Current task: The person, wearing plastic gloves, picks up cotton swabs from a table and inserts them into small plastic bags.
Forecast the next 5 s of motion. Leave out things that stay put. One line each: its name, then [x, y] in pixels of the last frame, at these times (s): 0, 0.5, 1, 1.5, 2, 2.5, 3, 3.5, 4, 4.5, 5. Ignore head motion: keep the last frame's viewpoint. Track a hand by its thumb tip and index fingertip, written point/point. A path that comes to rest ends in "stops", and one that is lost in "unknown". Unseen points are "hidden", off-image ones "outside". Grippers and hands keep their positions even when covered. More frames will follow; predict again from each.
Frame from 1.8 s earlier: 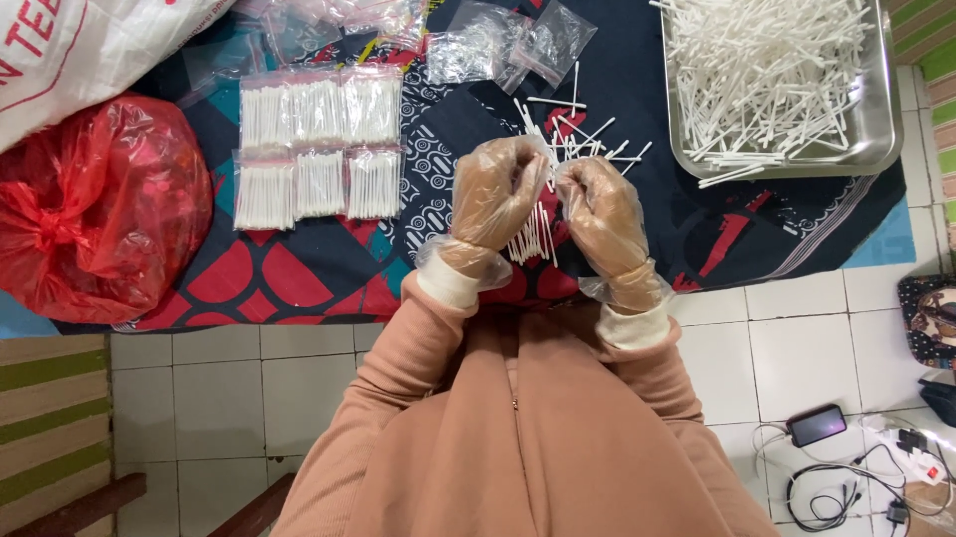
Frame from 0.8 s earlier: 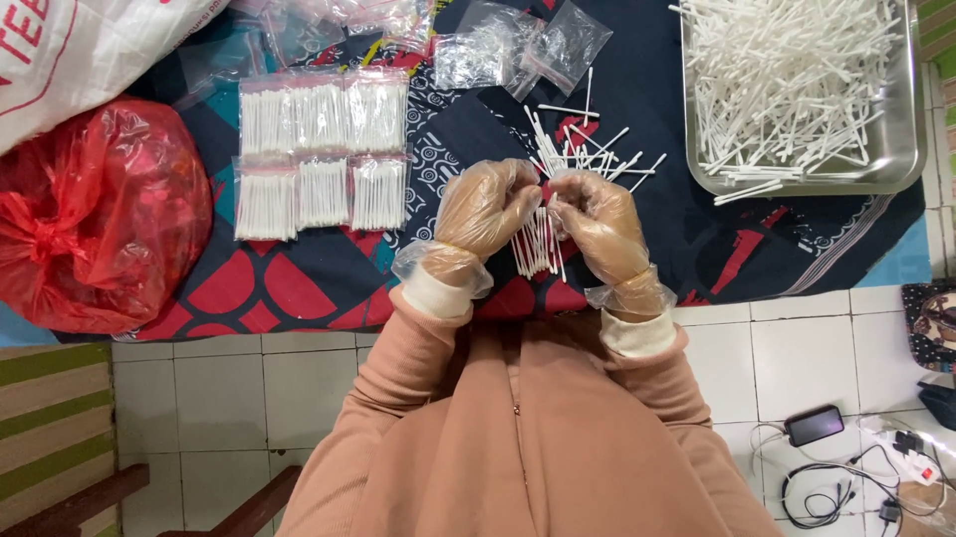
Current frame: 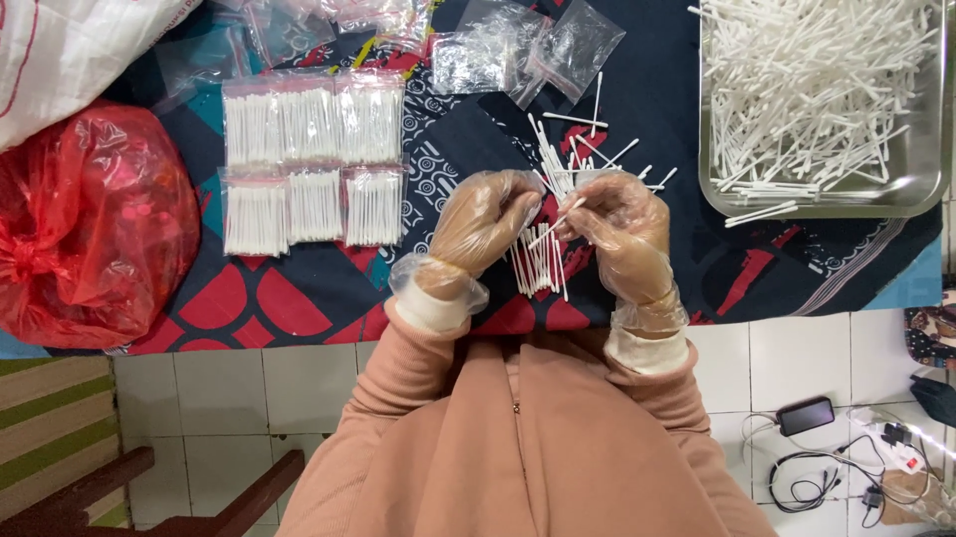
small clear zip bag: [577, 49] [577, 49] [577, 49] [577, 49] [576, 36] [559, 60] [546, 204] [537, 305] [548, 365] [534, 290] [529, 340]
white cotton swab: [553, 227] [565, 208] [551, 256] hidden hidden hidden hidden hidden hidden hidden hidden
left hand: [539, 194]/[540, 196] [549, 218]/[555, 206] [533, 223]/[521, 229] [541, 125]/[518, 47] [535, 120]/[524, 77] [566, 123]/[513, 34] [587, 240]/[556, 156] [566, 334]/[547, 264] [566, 411]/[588, 330] [543, 299]/[546, 252] [576, 337]/[567, 292]
right hand: [569, 212]/[587, 191] [597, 205]/[613, 199] [553, 253]/[552, 251] [555, 119]/[560, 95] [553, 87]/[566, 84] [581, 88]/[580, 85] [540, 231]/[556, 236] [530, 329]/[554, 325] [541, 354]/[546, 355] [531, 343]/[542, 336] [520, 330]/[542, 319]

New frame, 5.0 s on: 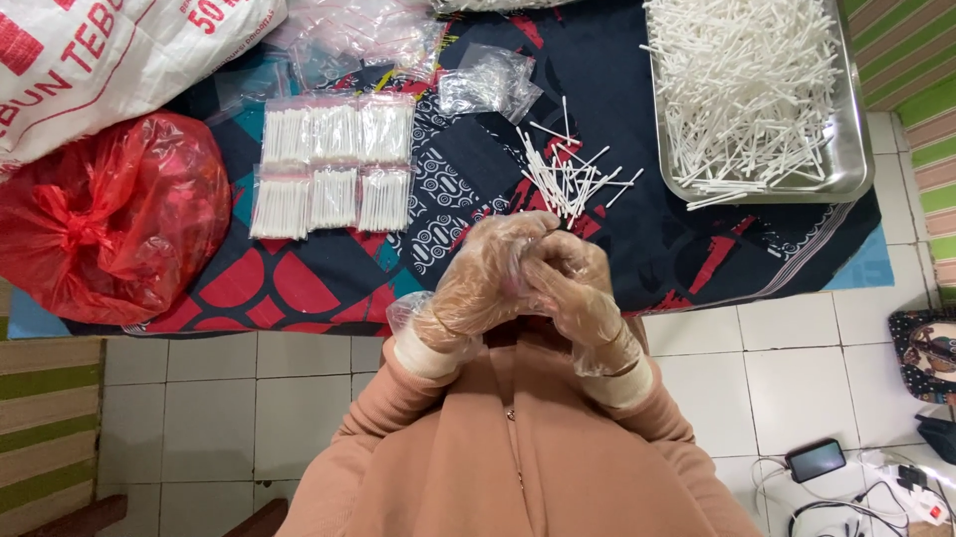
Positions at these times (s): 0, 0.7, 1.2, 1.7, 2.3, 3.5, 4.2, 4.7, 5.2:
small clear zip bag: [520, 268] [513, 254] [508, 268] [476, 234] [488, 238] [484, 238] [478, 239] [500, 255] [488, 245]
white cotton swab: hidden hidden hidden hidden hidden [535, 238] [552, 219] [502, 249] hidden
left hand: [557, 242]/[549, 207] [545, 273]/[529, 206] [546, 289]/[536, 249] [513, 233]/[496, 212] [522, 244]/[497, 212] [523, 246]/[495, 204] [518, 250]/[484, 203] [531, 256]/[518, 219] [529, 259]/[499, 208]
right hand: [512, 273]/[532, 266] [506, 265]/[512, 248] [509, 265]/[518, 266] [534, 247]/[548, 234] [535, 228]/[541, 224] [532, 222]/[539, 214] [559, 227]/[554, 207] [501, 252]/[505, 242] [532, 237]/[545, 227]

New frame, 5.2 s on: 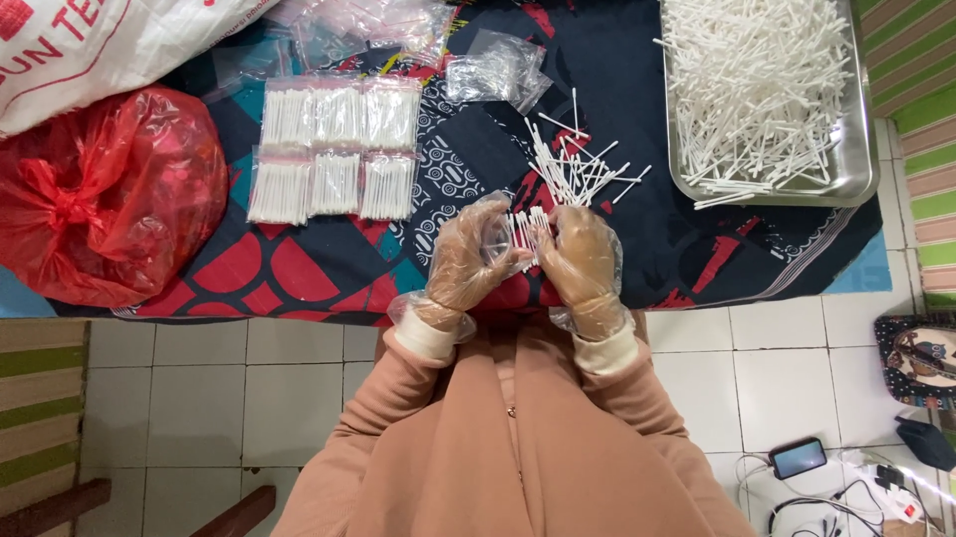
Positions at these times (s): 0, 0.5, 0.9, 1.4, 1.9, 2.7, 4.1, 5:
white cotton swab: hidden [547, 223] [569, 215] hidden hidden hidden hidden hidden
white cotton swab: hidden hidden hidden hidden hidden hidden [565, 218] [520, 230]
left hand: [537, 254]/[510, 201] [540, 260]/[515, 200] [540, 255]/[525, 206] [541, 255]/[527, 208] [533, 250]/[514, 206] [541, 258]/[527, 216] [537, 250]/[518, 210] [539, 255]/[526, 211]
right hand: [537, 231]/[551, 221] [549, 222]/[546, 217] [578, 203]/[588, 187] [538, 226]/[535, 216] [541, 231]/[546, 231] [573, 220]/[583, 202] [565, 227]/[568, 189] [521, 228]/[523, 222]

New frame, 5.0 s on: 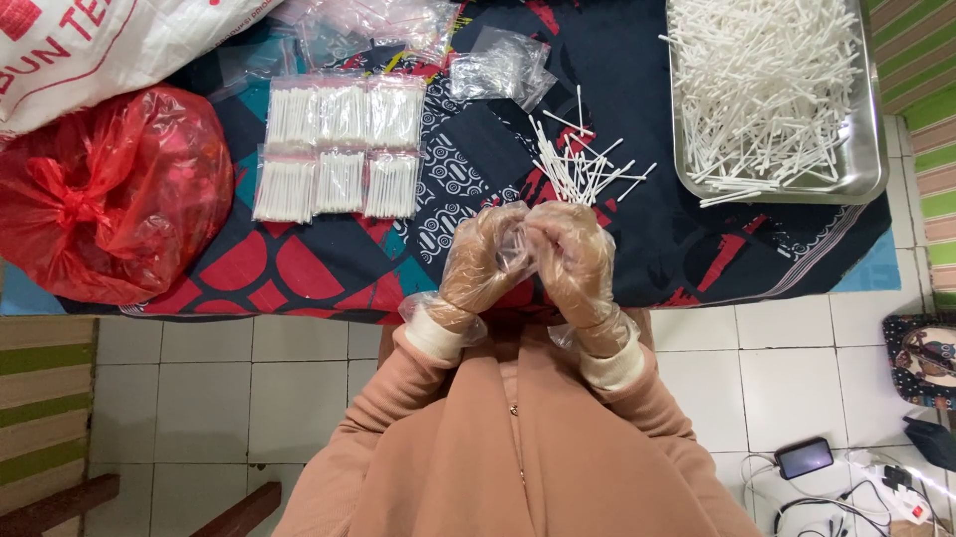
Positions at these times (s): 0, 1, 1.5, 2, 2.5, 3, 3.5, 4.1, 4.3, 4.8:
white cotton swab: hidden hidden hidden hidden [545, 233] [568, 203] [540, 235] hidden hidden hidden
white cotton swab: hidden hidden hidden hidden hidden hidden hidden [541, 231] [541, 231] [560, 215]
right hand: [525, 226]/[528, 220] [549, 226]/[550, 230] [572, 223]/[581, 217] [542, 216]/[545, 204] [546, 233]/[553, 232] [574, 215]/[572, 181] [547, 229]/[558, 228] [549, 242]/[556, 238] [549, 241]/[554, 239] [560, 217]/[557, 195]

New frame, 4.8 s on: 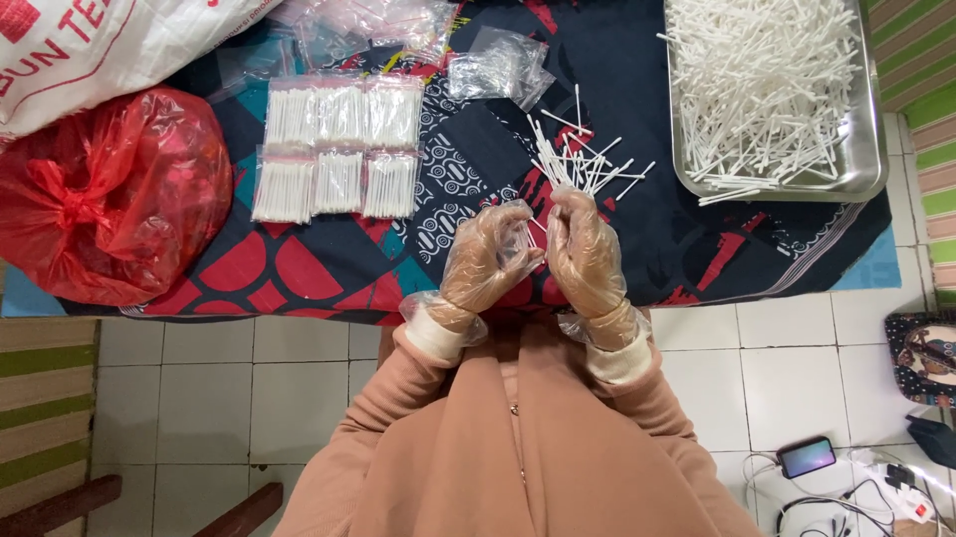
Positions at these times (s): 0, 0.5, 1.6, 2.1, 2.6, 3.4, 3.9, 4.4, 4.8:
white cotton swab: [557, 212] [537, 232] hidden hidden hidden hidden hidden hidden hidden
white cotton swab: hidden hidden [535, 226] [557, 204] [535, 238] hidden hidden hidden hidden
left hand: [546, 251]/[530, 211] [551, 254]/[541, 213] [530, 240]/[516, 205] [536, 242]/[522, 207] [546, 253]/[537, 216] [535, 242]/[520, 209] [539, 243]/[525, 208] [538, 247]/[531, 213] [529, 240]/[518, 208]
right hand: [557, 214]/[554, 192] [537, 227]/[546, 226] [544, 232]/[553, 228] [564, 219]/[566, 184] [540, 231]/[548, 230] [528, 237]/[535, 234] [561, 210]/[563, 195] [546, 238]/[556, 236] [530, 223]/[532, 215]

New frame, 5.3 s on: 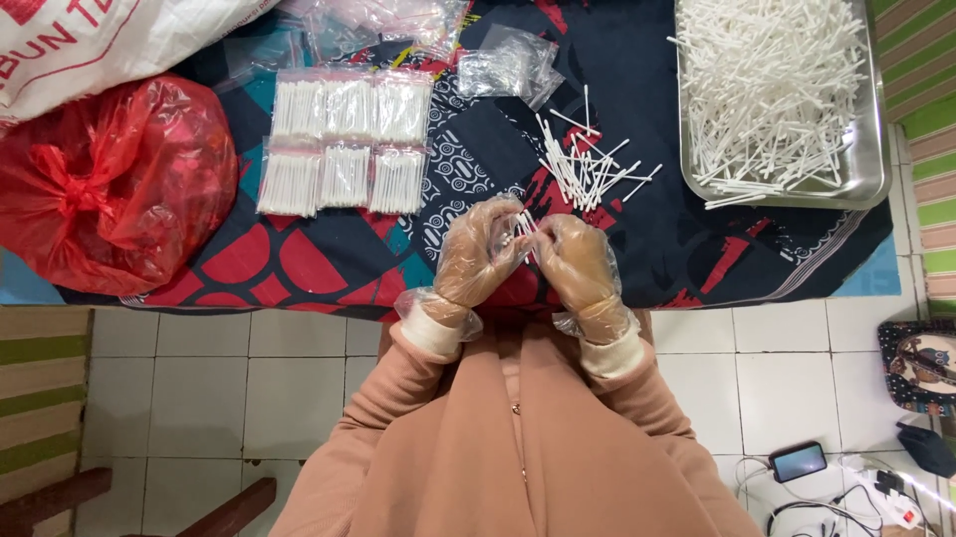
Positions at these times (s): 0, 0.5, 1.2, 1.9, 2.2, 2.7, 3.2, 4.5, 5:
white cotton swab: hidden hidden hidden [530, 222] [549, 215] [534, 233] [529, 240] hidden hidden
white cotton swab: hidden hidden hidden hidden hidden hidden hidden [530, 225] [554, 231]
right hand: [534, 230]/[539, 235] [555, 229]/[565, 226] [513, 244]/[517, 237] [532, 228]/[539, 229] [549, 218]/[549, 200] [551, 226]/[564, 221] [545, 237]/[556, 236] [540, 232]/[544, 230] [568, 215]/[586, 195]

